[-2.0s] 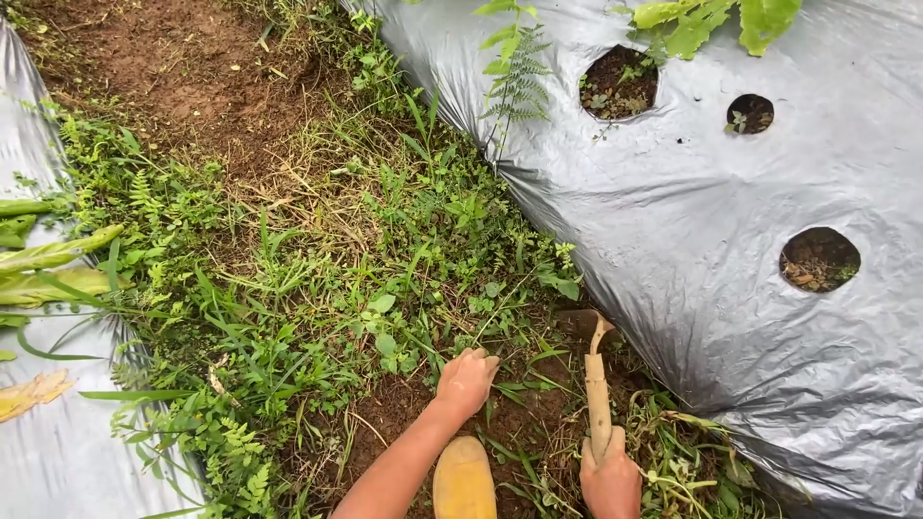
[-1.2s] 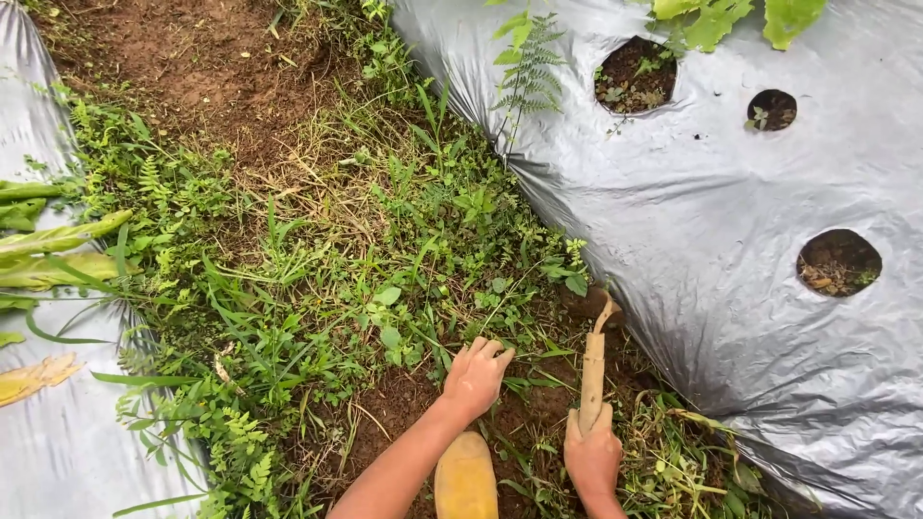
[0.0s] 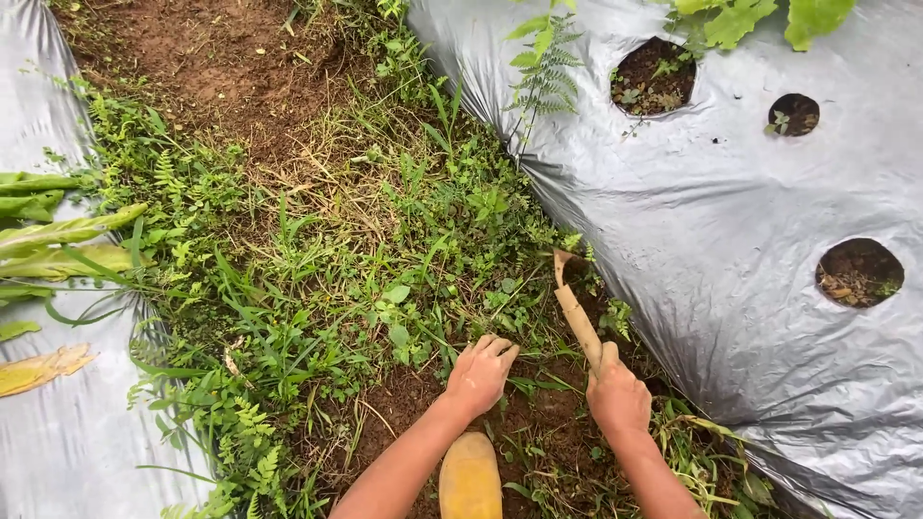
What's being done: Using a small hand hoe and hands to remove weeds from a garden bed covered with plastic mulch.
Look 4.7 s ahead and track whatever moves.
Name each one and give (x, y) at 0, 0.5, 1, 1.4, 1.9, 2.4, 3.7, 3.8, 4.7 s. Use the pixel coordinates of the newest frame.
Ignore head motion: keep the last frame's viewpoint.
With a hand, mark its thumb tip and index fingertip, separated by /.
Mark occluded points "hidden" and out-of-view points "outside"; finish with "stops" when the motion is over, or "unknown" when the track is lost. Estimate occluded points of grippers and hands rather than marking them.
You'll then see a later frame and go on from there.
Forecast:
small hand hoe with wooden handle: (574, 313) (599, 334) (596, 352) (560, 290) (573, 385) (582, 317) (574, 409) (573, 415) (621, 369)
left hand: (499, 363)/(516, 347) (505, 360)/(519, 344) (507, 358)/(513, 343) (502, 359)/(510, 345) (527, 360)/(549, 329) (532, 386)/(540, 362) (517, 389)/(529, 379) (521, 390)/(541, 373) (522, 404)/(530, 385)
right hand: (593, 372)/(606, 367) (588, 396)/(601, 399) (577, 420)/(585, 418) (553, 352)/(562, 348) (544, 451)/(548, 449) (588, 387)/(602, 379) (550, 483)/(553, 479) (548, 492)/(548, 487) (594, 435)/(612, 436)

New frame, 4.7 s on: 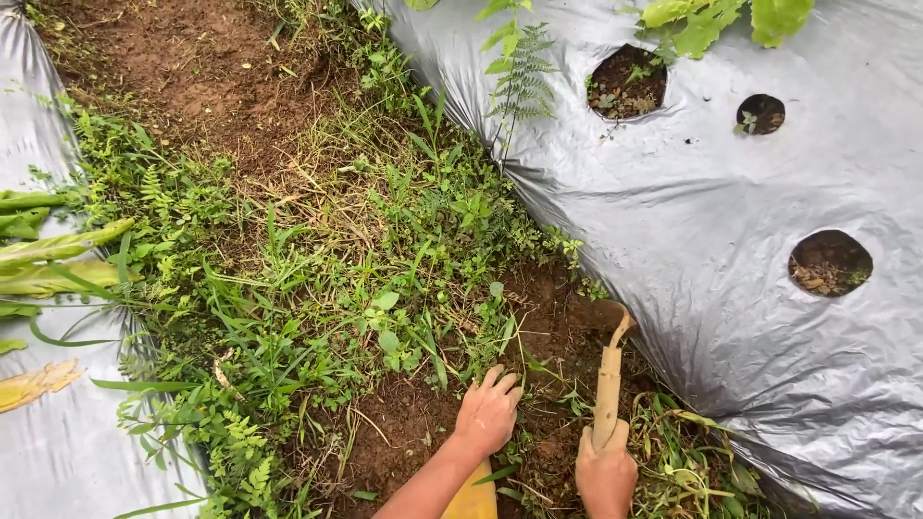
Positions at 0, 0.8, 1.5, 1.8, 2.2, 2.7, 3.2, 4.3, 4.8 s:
small hand hoe with wooden handle: (609, 369) (583, 422) (559, 384) (537, 317) (553, 328) (528, 383) (546, 334) (530, 354) (507, 427)
left hand: (512, 407)/(520, 388) (509, 410)/(519, 389) (492, 406)/(500, 396) (486, 411)/(497, 397) (487, 415)/(493, 398) (491, 388)/(507, 341) (486, 390)/(493, 364) (463, 415)/(486, 381) (471, 393)/(470, 352)
right hand: (584, 435)/(602, 435) (546, 490)/(550, 489) (535, 451)/(541, 450) (519, 379)/(526, 375) (521, 389)/(528, 386) (513, 454)/(521, 449) (526, 401)/(551, 388) (516, 422)/(525, 412) (515, 507)/(529, 496)

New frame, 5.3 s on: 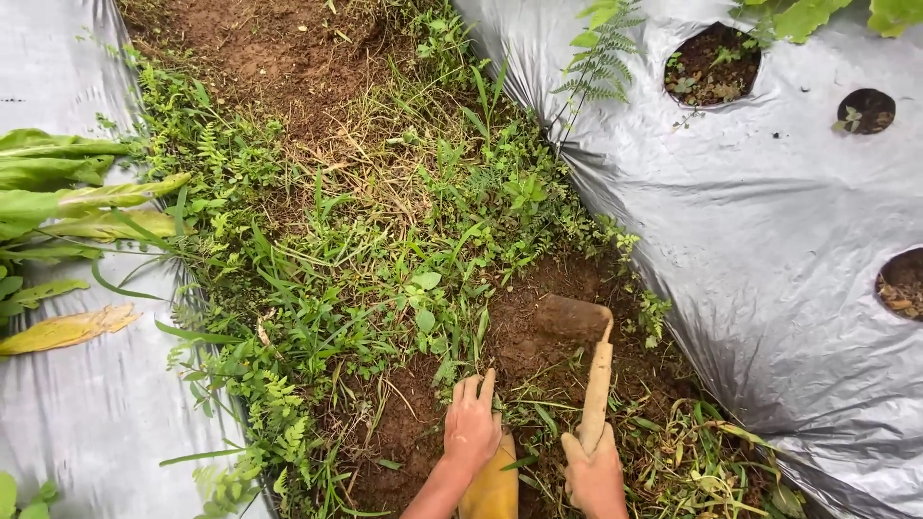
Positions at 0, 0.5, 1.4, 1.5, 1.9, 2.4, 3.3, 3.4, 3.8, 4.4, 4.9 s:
small hand hoe with wooden handle: (600, 368) (542, 378) (521, 384) (523, 389) (556, 415) (590, 397) (699, 417) (711, 419) (690, 373) (560, 293) (538, 284)
left hand: (491, 413)/(490, 370) (491, 399)/(466, 368) (500, 406)/(473, 371) (499, 401)/(470, 358) (505, 419)/(517, 390) (540, 431)/(520, 389) (655, 436)/(637, 399) (650, 441)/(640, 390) (590, 392)/(584, 357) (463, 352)/(453, 346) (423, 350)/(435, 335)
right hand: (566, 435)/(576, 435) (536, 452)/(543, 451) (546, 462)/(557, 430) (545, 466)/(550, 446) (546, 490)/(558, 487) (571, 474)/(578, 473) unknown

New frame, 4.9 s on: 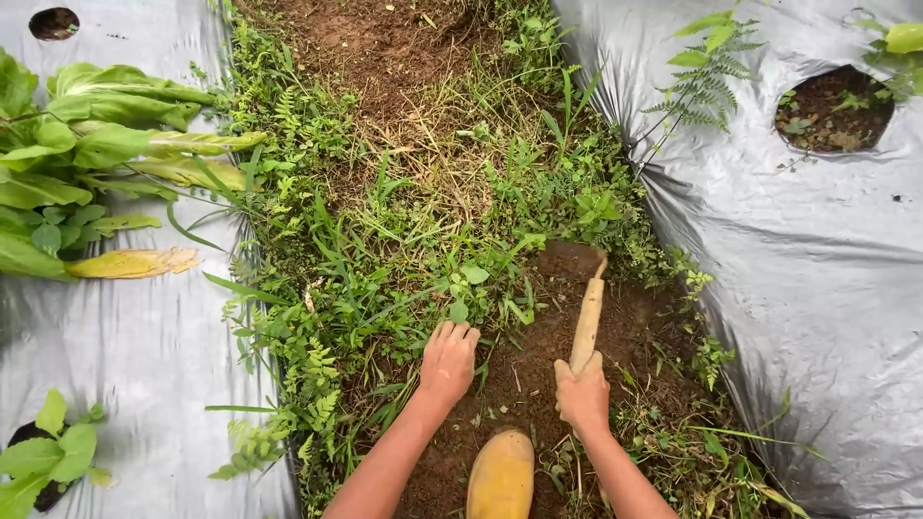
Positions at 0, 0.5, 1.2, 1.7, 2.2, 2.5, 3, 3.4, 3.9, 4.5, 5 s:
small hand hoe with wooden handle: (591, 303) (555, 315) (564, 278) (521, 325) (552, 287) (548, 282) (514, 330) (518, 344) (560, 332) (583, 335) (561, 331)
clump of broad-leaved weeds and grass: (464, 288) (464, 288) (464, 288) (470, 289) (459, 315) (457, 319) (451, 321) (446, 329) (442, 333) (424, 345) (412, 347)
left hand: (459, 346)/(474, 332) (453, 365)/(468, 346) (478, 378)/(471, 356) (490, 345)/(511, 301) (461, 344)/(468, 310) (454, 351)/(467, 313) (452, 353)/(464, 324) (460, 361)/(481, 339) (454, 363)/(474, 350) (432, 372)/(457, 351) (418, 380)/(447, 366)
right hand: (558, 370)/(574, 370) (540, 380)/(554, 378) (530, 338)/(541, 336) (498, 394)/(507, 394) (514, 359)/(523, 356) (510, 352)/(521, 348) (501, 402)/(512, 399) (501, 417)/(519, 412) (530, 399)/(542, 393) (531, 399)/(544, 396) (521, 401)/(532, 399)

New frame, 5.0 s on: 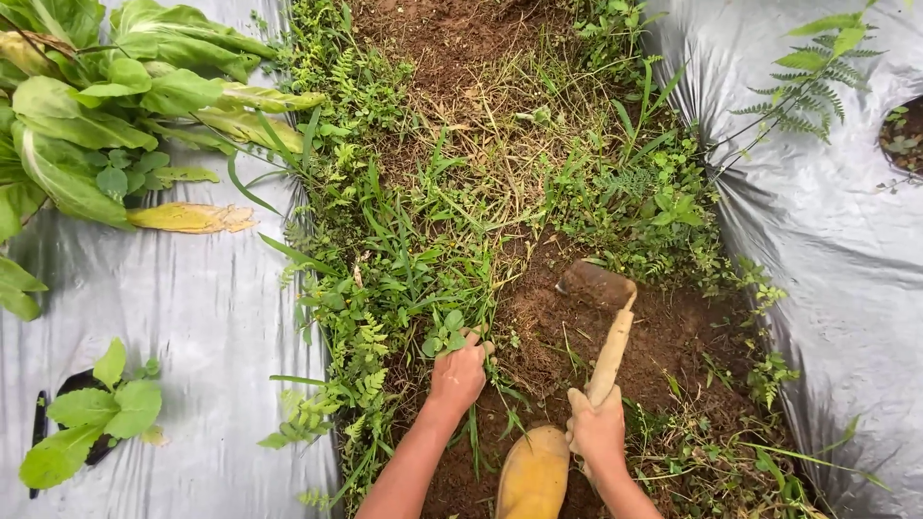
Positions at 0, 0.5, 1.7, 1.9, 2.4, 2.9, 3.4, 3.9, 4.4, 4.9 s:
small hand hoe with wooden handle: (617, 333) (584, 293) (519, 350) (518, 380) (568, 319) (530, 364) (561, 368) (569, 356) (636, 337) (599, 369)
clump of broad-leaved weeds and grass: (448, 333) (449, 344) (461, 397) (453, 381) (451, 377) (453, 400) (458, 418) (456, 428) stops
left hand: (459, 368)/(488, 356) (462, 376)/(494, 355) (523, 415)/(506, 404) (513, 405)/(490, 359) (491, 406)/(484, 367) (491, 432)/(491, 399) (489, 461)/(495, 427) (497, 469)/(494, 434) (495, 470)/(494, 434) (503, 464)/(492, 433)
right hand: (570, 400)/(580, 399) (546, 367)/(558, 361) (538, 426)/(542, 413) (532, 460)/(540, 436) (536, 398)/(548, 395) (537, 450)/(543, 437) (547, 454)/(558, 442) (551, 442)/(562, 442) (593, 414)/(605, 412) (576, 452)/(590, 452)

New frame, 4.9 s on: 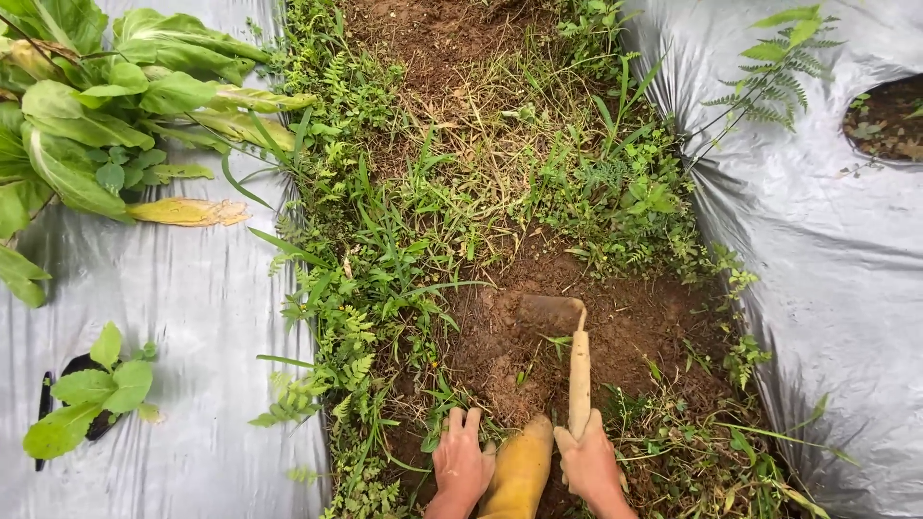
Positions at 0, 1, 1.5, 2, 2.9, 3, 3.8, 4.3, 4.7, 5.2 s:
small hand hoe with wooden handle: (580, 355) (663, 422) (695, 454) (719, 478) outside outside outside outside hidden hidden
clump of broad-leaved weeds and grass: (450, 414) (557, 383) (644, 400) (649, 416) (637, 478) stops
left hand: (488, 447)/(478, 418) (584, 419)/(576, 375) (673, 457)/(676, 415) (670, 472)/(709, 448) (522, 498)/(527, 439) (495, 508)/(500, 449) outside/(379, 493) (391, 494)/(399, 460) outside outside
right hand: (557, 434)/(570, 435) (623, 509)/(638, 513) unknown

